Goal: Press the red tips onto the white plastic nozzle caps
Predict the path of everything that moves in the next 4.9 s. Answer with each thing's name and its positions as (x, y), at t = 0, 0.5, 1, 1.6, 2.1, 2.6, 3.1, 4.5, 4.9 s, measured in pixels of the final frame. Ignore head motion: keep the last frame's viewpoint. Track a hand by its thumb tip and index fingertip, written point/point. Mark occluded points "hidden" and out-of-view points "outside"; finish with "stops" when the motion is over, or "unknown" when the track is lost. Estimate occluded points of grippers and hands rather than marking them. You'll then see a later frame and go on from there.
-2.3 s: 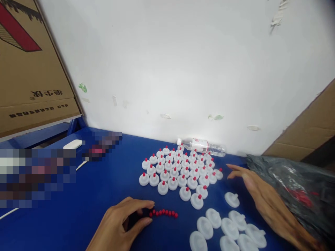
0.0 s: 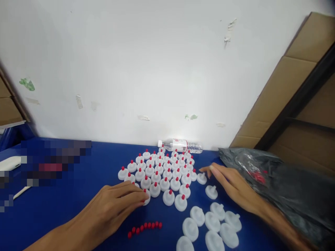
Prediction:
white plastic nozzle cap: (193, 176) (193, 176) (209, 175) (187, 207) (157, 236) (203, 165) (196, 175) (193, 178) (193, 178)
white plastic nozzle cap: hidden hidden hidden hidden hidden hidden hidden (195, 164) (189, 186)
small red tip: (194, 171) (199, 170) (203, 170) hidden hidden hidden hidden (142, 212) (142, 213)
small red tip: hidden hidden hidden hidden hidden hidden hidden (197, 157) (181, 179)
left hand: (139, 203)/(150, 202) (136, 207)/(152, 215) (140, 211)/(150, 218) (138, 221)/(148, 208) (138, 240)/(141, 248) (139, 197)/(139, 204) (139, 199)/(142, 204) (142, 213)/(146, 218) (139, 211)/(147, 203)
right hand: (211, 170)/(205, 179) (210, 178)/(195, 173) (206, 176)/(205, 168) (181, 222)/(180, 202) (154, 236)/(147, 243) (198, 163)/(199, 164) (192, 169)/(193, 171) (198, 167)/(192, 164) (190, 193)/(187, 192)

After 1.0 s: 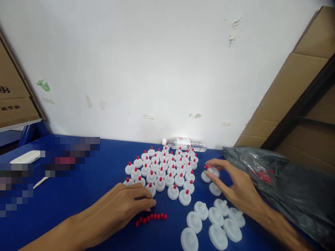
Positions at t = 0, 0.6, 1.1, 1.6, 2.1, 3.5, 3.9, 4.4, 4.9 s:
white plastic nozzle cap: (213, 172) (191, 199) (163, 224) (206, 162) (199, 172) (196, 174) stops
white plastic nozzle cap: hidden hidden hidden hidden hidden (198, 161) (192, 180) (171, 238) (210, 159)
small red tip: (207, 167) hidden hidden hidden hidden (148, 204) stops
small red tip: hidden hidden hidden hidden hidden (200, 155) (185, 174) hidden hidden
left hand: (146, 203)/(156, 209) (146, 209)/(154, 199) (146, 222)/(148, 232) (145, 189)/(145, 196) (145, 192)/(148, 197) (147, 204)/(151, 210) (146, 201)/(153, 195) (152, 226)/(158, 230) (141, 185)/(142, 190)
right hand: (210, 173)/(208, 165) (185, 212)/(184, 193) (160, 222)/(153, 228) (201, 159)/(202, 161) (196, 166)/(196, 168) (201, 163)/(196, 161) (194, 187)/(190, 186) (170, 239)/(159, 232) (206, 162)/(201, 158)

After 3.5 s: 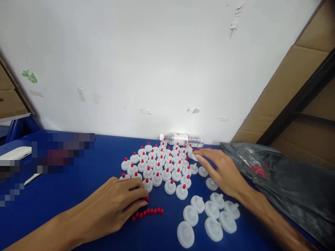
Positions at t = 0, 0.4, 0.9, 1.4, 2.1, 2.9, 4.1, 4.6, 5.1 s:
white plastic nozzle cap: (195, 156) (189, 175) (167, 233) (208, 154) (196, 163) stops
white plastic nozzle cap: hidden (191, 155) (191, 155) (191, 155) (191, 155) (198, 156) (164, 232) (204, 151) (194, 155)
small red tip: (198, 150) (182, 169) hidden hidden hidden (139, 198) hidden (139, 198) (139, 198)
left hand: (144, 199)/(148, 205) (142, 197)/(149, 190) (147, 222)/(154, 225) (136, 181)/(138, 186) (137, 182)/(144, 182) (137, 197)/(144, 203) (155, 226)/(151, 233) unknown
right hand: (199, 159)/(193, 156) (190, 182)/(187, 181) (165, 234)/(154, 228) (203, 157)/(199, 153) (204, 153)/(194, 155) (202, 155)/(196, 157) (166, 234)/(155, 224) (201, 153)/(197, 152) (203, 153)/(193, 152)

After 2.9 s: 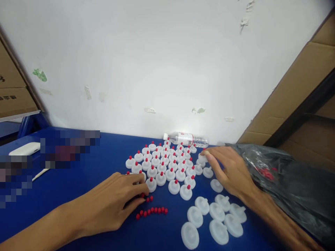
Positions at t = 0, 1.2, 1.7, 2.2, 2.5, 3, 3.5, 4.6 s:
white plastic nozzle cap: (204, 157) (170, 232) (209, 152) (199, 156) stops
white plastic nozzle cap: (193, 149) (193, 149) (193, 149) (193, 149) (193, 149) (196, 146) (203, 157) (215, 148)
small red tip: (204, 150) hidden hidden hidden hidden (139, 195) (141, 198) (141, 198)
small red tip: (194, 145) (194, 145) (194, 145) (194, 145) (194, 145) (196, 148) (198, 152) hidden
left hand: (141, 195)/(147, 202) (160, 225)/(155, 232) unknown
right hand: (208, 155)/(201, 157) (172, 234)/(160, 223) (206, 154)/(201, 152) (208, 153)/(198, 153) (204, 149)/(197, 152) (199, 145)/(197, 151) (201, 159)/(197, 155) (210, 150)/(206, 148)

